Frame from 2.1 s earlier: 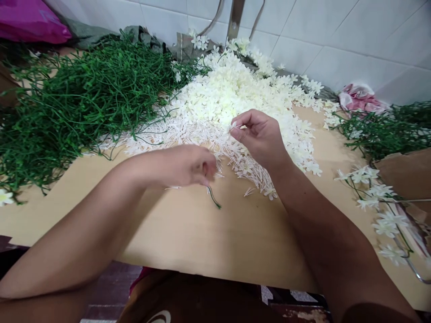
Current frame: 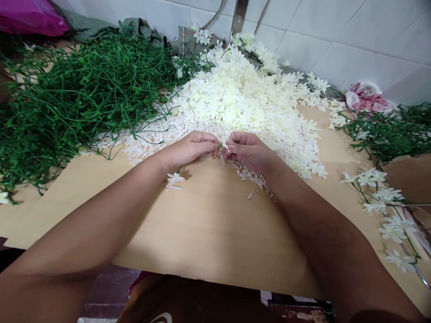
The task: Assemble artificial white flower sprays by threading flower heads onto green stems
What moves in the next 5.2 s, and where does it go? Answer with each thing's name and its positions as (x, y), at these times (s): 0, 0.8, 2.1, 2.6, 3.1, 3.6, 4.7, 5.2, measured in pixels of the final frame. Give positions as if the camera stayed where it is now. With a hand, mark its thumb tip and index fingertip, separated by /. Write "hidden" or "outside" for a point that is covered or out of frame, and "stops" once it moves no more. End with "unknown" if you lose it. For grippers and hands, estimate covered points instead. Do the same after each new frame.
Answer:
left hand: (220, 147)/(214, 156) (226, 150)/(210, 157) (229, 150)/(214, 160) (231, 148)/(214, 160) (216, 129)/(218, 144) (217, 131)/(219, 144) (200, 121)/(197, 123) (205, 129)/(201, 131)
right hand: (227, 146)/(232, 149) (223, 150)/(227, 149) (221, 155)/(228, 151) (220, 153)/(228, 150) unknown

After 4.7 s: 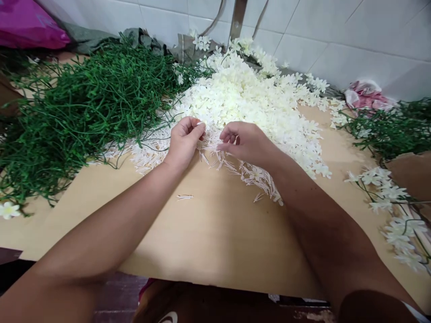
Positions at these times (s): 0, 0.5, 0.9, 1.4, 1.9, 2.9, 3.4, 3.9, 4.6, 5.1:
left hand: (204, 127)/(201, 130) (209, 134)/(205, 136) (213, 137)/(209, 139) (219, 135)/(213, 137) (216, 132)/(209, 134) (208, 130)/(206, 134) (205, 127)/(203, 135) (216, 136)/(209, 144) (234, 155)/(232, 161) (228, 213)/(228, 220)
right hand: (218, 148)/(221, 144) (224, 141)/(233, 136) (225, 135)/(231, 131) (218, 140)/(226, 138) (219, 133)/(228, 136) (214, 136)/(215, 146) (225, 125)/(230, 125) (209, 134)/(223, 142) (282, 76)/(274, 109) (236, 108)/(245, 120)

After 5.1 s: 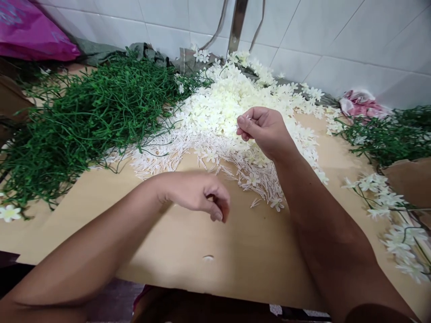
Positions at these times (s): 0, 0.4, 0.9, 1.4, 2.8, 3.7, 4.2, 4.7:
white flower head: hidden hidden (209, 142) (214, 141) (209, 140) (212, 141) (220, 138) (224, 134)
left hand: (224, 218)/(224, 225) (208, 154)/(210, 151) (206, 146)/(206, 142) (222, 147)/(211, 150) (207, 143)/(208, 135) (209, 141)/(208, 144) (171, 130)/(173, 126) (159, 84)/(169, 91)
right hand: (232, 116)/(241, 127) (225, 136)/(227, 133) (217, 143)/(221, 136) (215, 143)/(219, 136) (210, 147)/(214, 151) (206, 146)/(215, 138) (210, 145)/(222, 142) (214, 141)/(226, 138)

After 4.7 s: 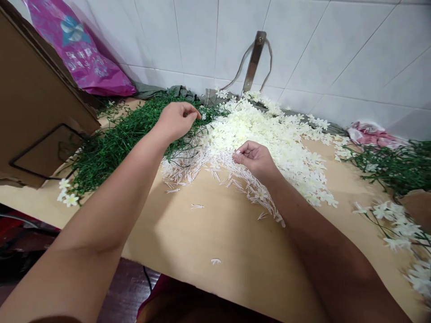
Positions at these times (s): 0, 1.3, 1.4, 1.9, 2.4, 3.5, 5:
white flower head: (238, 153) (243, 183) (244, 181) (240, 184) (241, 185) (246, 175) (242, 178)
left hand: (193, 116)/(198, 120) (218, 160)/(210, 161) (215, 163)/(211, 162) (218, 165)/(210, 165) (214, 158)/(210, 158) (238, 169)/(238, 177) (242, 172)/(232, 182)
right hand: (229, 157)/(239, 156) (235, 187)/(244, 186) (237, 186)/(245, 185) (233, 189)/(242, 188) (233, 190)/(242, 188) (247, 175)/(250, 175) (239, 179)/(246, 180)

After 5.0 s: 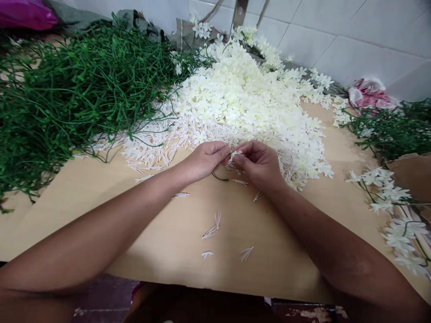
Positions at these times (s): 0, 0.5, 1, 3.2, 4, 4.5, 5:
green forked stem: (217, 177) (218, 176) (217, 179) (192, 123) (191, 142) (190, 197) (192, 201)
white flower head: (234, 156) (235, 155) (234, 159) (223, 99) (232, 155) (218, 228) (219, 226)
left hand: (234, 148)/(222, 162) (240, 147)/(222, 162) (236, 150)/(222, 163) (185, 97)/(200, 82) (194, 103)/(201, 118) (218, 187)/(214, 193) (210, 183)/(211, 187)
right hand: (231, 158)/(239, 157) (230, 158)/(240, 155) (227, 160)/(235, 158) (178, 214)/(184, 176) (215, 158)/(213, 162) (222, 162)/(214, 164) (228, 147)/(232, 150)

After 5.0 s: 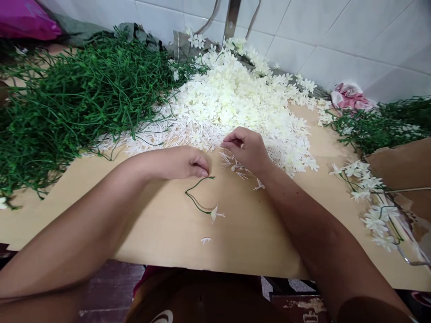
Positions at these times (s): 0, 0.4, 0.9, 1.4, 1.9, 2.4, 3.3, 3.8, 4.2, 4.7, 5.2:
green forked stem: (191, 195) (191, 195) (191, 195) (191, 195) (191, 195) (191, 195) (198, 170) stops
white flower head: (215, 214) (215, 214) (215, 214) (215, 214) (215, 214) (215, 214) (218, 176) (205, 178) (204, 179) (202, 184) (207, 181)
white flower head: hidden hidden (217, 135) (217, 135) (217, 134) (217, 134) (221, 146) (220, 146) (218, 150) stops
left hand: (207, 176)/(207, 179) (196, 139)/(196, 139) (218, 135)/(212, 140) (215, 135)/(209, 137) (217, 137)/(211, 139) (216, 136)/(210, 141) (211, 151)/(211, 150) (215, 146)/(213, 147) (215, 149)/(212, 148) (215, 153)/(214, 152) (220, 151)/(212, 160)
right hand: (223, 144)/(226, 146) (225, 139)/(228, 138) (221, 138)/(226, 136) (220, 139)/(223, 139) (221, 138)/(223, 139) (217, 141)/(220, 128) (217, 146)/(223, 146) (217, 143)/(225, 146) (217, 149)/(225, 150) (213, 154)/(220, 149) (214, 152)/(224, 149)

